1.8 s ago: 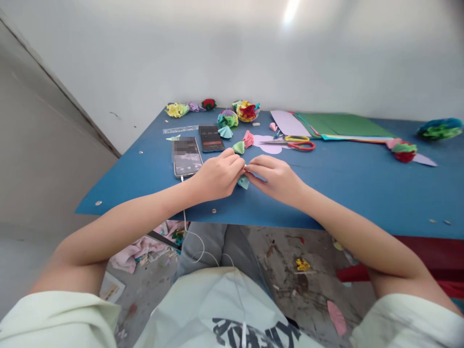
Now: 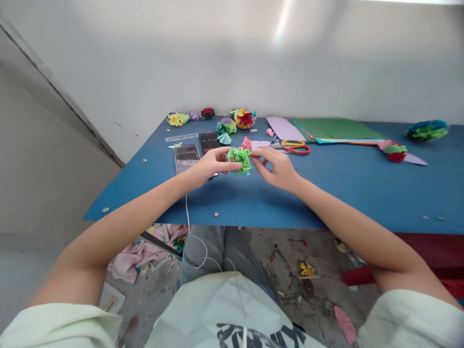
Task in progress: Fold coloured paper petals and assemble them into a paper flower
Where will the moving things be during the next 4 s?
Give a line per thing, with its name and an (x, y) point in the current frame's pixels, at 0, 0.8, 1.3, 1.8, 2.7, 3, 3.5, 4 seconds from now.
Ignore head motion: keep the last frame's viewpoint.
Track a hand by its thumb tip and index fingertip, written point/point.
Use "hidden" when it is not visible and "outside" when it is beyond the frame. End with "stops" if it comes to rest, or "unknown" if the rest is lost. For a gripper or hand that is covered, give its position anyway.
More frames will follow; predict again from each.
green and teal layered paper flower: (239, 160) (243, 163) (239, 165) (238, 179) (243, 178) (244, 178) (243, 179) (241, 176)
left hand: (242, 167)/(244, 157) (242, 173)/(244, 159) (238, 154)/(239, 165) (244, 167)/(242, 172) (238, 170)/(241, 166) (239, 170)/(248, 170) (234, 171)/(241, 174) (229, 171)/(240, 170)
right hand: (254, 162)/(248, 158) (255, 164)/(250, 161) (252, 169)/(250, 169) (252, 164)/(259, 171) (250, 145)/(248, 136) (249, 146)/(245, 137) (246, 146)/(240, 140) (254, 148)/(242, 144)

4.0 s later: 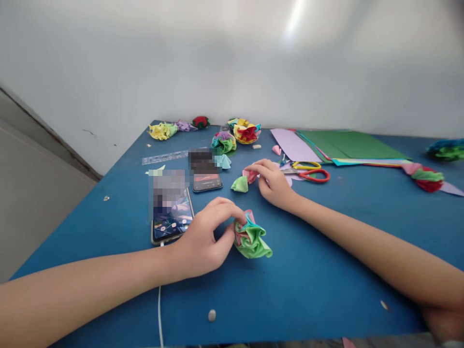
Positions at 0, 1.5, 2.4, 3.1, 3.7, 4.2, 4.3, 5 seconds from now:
green and teal layered paper flower: (251, 238) (255, 226) (241, 222) (245, 213) (261, 226) (247, 217) (246, 217) (240, 251)
pink folded paper petal: (250, 175) (247, 197) (264, 195) (271, 259) (262, 267) (256, 266) (256, 270) (264, 276)
left hand: (233, 225)/(249, 227) (225, 221)/(243, 213) (227, 209)/(238, 214) (229, 208)/(238, 213) (242, 244)/(263, 226) (228, 224)/(246, 223) (228, 222)/(244, 220) (240, 247)/(228, 243)
right hand: (261, 176)/(245, 170) (254, 191)/(239, 183) (276, 192)/(273, 195) (281, 249)/(268, 248) (267, 254)/(252, 255) (260, 253)/(249, 260) (262, 257)/(250, 264) (267, 259)/(254, 262)

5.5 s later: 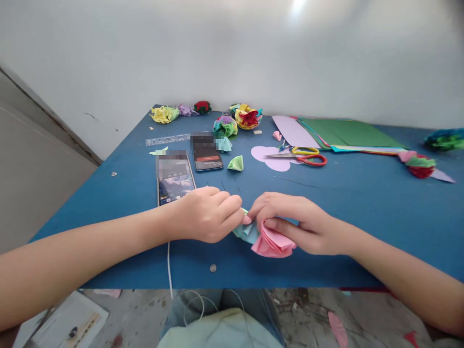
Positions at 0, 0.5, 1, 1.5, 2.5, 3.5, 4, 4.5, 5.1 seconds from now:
green and teal layered paper flower: (246, 228) (242, 238) (249, 223) (246, 226) (241, 249) (242, 206) (243, 210) (237, 198) (237, 197)
pink folded paper petal: (273, 241) (263, 247) (266, 247) (260, 250) (261, 259) (251, 245) (245, 246) (238, 231) (242, 227)
left hand: (242, 221)/(226, 220) (248, 222)/(236, 229) (248, 227)/(245, 232) (247, 232)/(235, 233) (246, 238)/(234, 246) (239, 233)/(229, 234) (236, 221)/(230, 222) (230, 214)/(226, 220) (230, 213)/(228, 224)
right hand: (271, 223)/(263, 234) (261, 231)/(255, 228) (263, 227)/(257, 227) (260, 231)/(253, 228) (259, 239)/(252, 242) (251, 230)/(255, 234) (252, 231)/(255, 233) (246, 221)/(244, 219) (244, 224)/(250, 223)

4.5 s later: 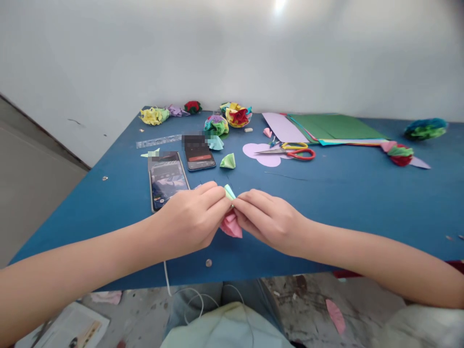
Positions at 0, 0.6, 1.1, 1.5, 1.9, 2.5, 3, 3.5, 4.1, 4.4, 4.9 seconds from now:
green and teal layered paper flower: (229, 195) (229, 194) (231, 195) (231, 196) (233, 194) (228, 206) (225, 200) (226, 203) (226, 206) (228, 209) (230, 210)
pink folded paper petal: (231, 226) (234, 223) (234, 229) (238, 228) (237, 228) (241, 238) (236, 230) (239, 229) (249, 219) (246, 224) (237, 240)
left hand: (222, 211)/(219, 217) (222, 210)/(221, 221) (221, 217)/(224, 217) (226, 220)/(225, 221) (225, 219)/(223, 219) (242, 211)/(241, 184) (242, 215)/(233, 189) (234, 208)/(236, 187) (236, 202)/(242, 185) (237, 211)/(243, 186) (238, 217)/(247, 190)
right hand: (238, 217)/(237, 215) (236, 219)/(242, 219) (236, 218)/(238, 218) (239, 217)/(240, 220) (239, 216)/(237, 218) (246, 220)/(242, 216) (247, 227)/(241, 217) (250, 223)/(244, 216) (255, 205)/(245, 204) (249, 208)/(244, 201) (243, 223)/(244, 217)

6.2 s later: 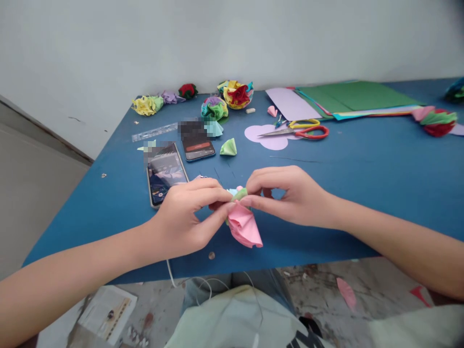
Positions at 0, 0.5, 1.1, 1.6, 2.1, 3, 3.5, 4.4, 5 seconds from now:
green and teal layered paper flower: (238, 195) (238, 197) (237, 200) (237, 203) (239, 205) (241, 213) (239, 215) (241, 222) (236, 203)
pink folded paper petal: (244, 225) (246, 224) (248, 227) (248, 230) (253, 232) (255, 236) (254, 239) (256, 248) (243, 234)
left hand: (232, 205)/(237, 209) (229, 205)/(229, 211) (230, 211)/(233, 218) (228, 218)/(233, 222) (233, 215)/(234, 222) (234, 222)/(228, 231) (232, 223)/(227, 239) (233, 231)/(226, 244) (230, 217)/(227, 219)
right hand: (245, 203)/(248, 206) (248, 208)/(244, 206) (248, 213)/(239, 208) (246, 213)/(243, 213) (249, 213)/(242, 215) (255, 221)/(247, 226) (251, 221)/(245, 229) (253, 229)/(248, 238) (246, 221)/(252, 221)

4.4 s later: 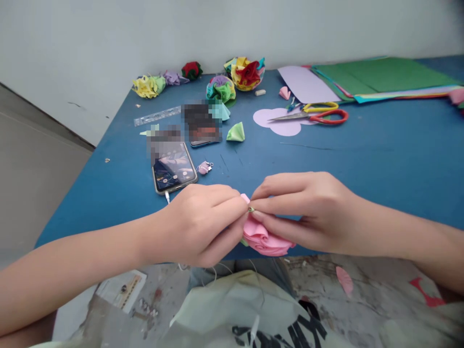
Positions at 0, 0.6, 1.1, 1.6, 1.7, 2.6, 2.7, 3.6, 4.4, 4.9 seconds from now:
green and teal layered paper flower: (250, 210) (245, 191) (241, 176) (242, 178) (241, 177) (238, 183) (237, 184) (240, 180) (239, 180) (242, 187)
pink folded paper petal: (266, 237) (252, 222) (246, 203) (249, 210) (248, 212) (250, 210) (250, 210) stops
left hand: (242, 220)/(234, 232) (238, 205)/(234, 207) (239, 198)/(237, 204) (233, 195)/(235, 194) (231, 194)/(237, 196) (234, 199)/(230, 205) (234, 199)/(231, 207) (236, 202)/(228, 208) (238, 199)/(233, 204) (238, 202)/(226, 213)
right hand: (263, 218)/(257, 226) (255, 210)/(261, 209) (248, 203)/(252, 195) (251, 201)/(254, 200) (250, 201)/(253, 200) (251, 202)/(256, 201) (250, 202)/(254, 200) (252, 202)/(251, 203) (248, 203)/(249, 197) (249, 205)/(252, 198)

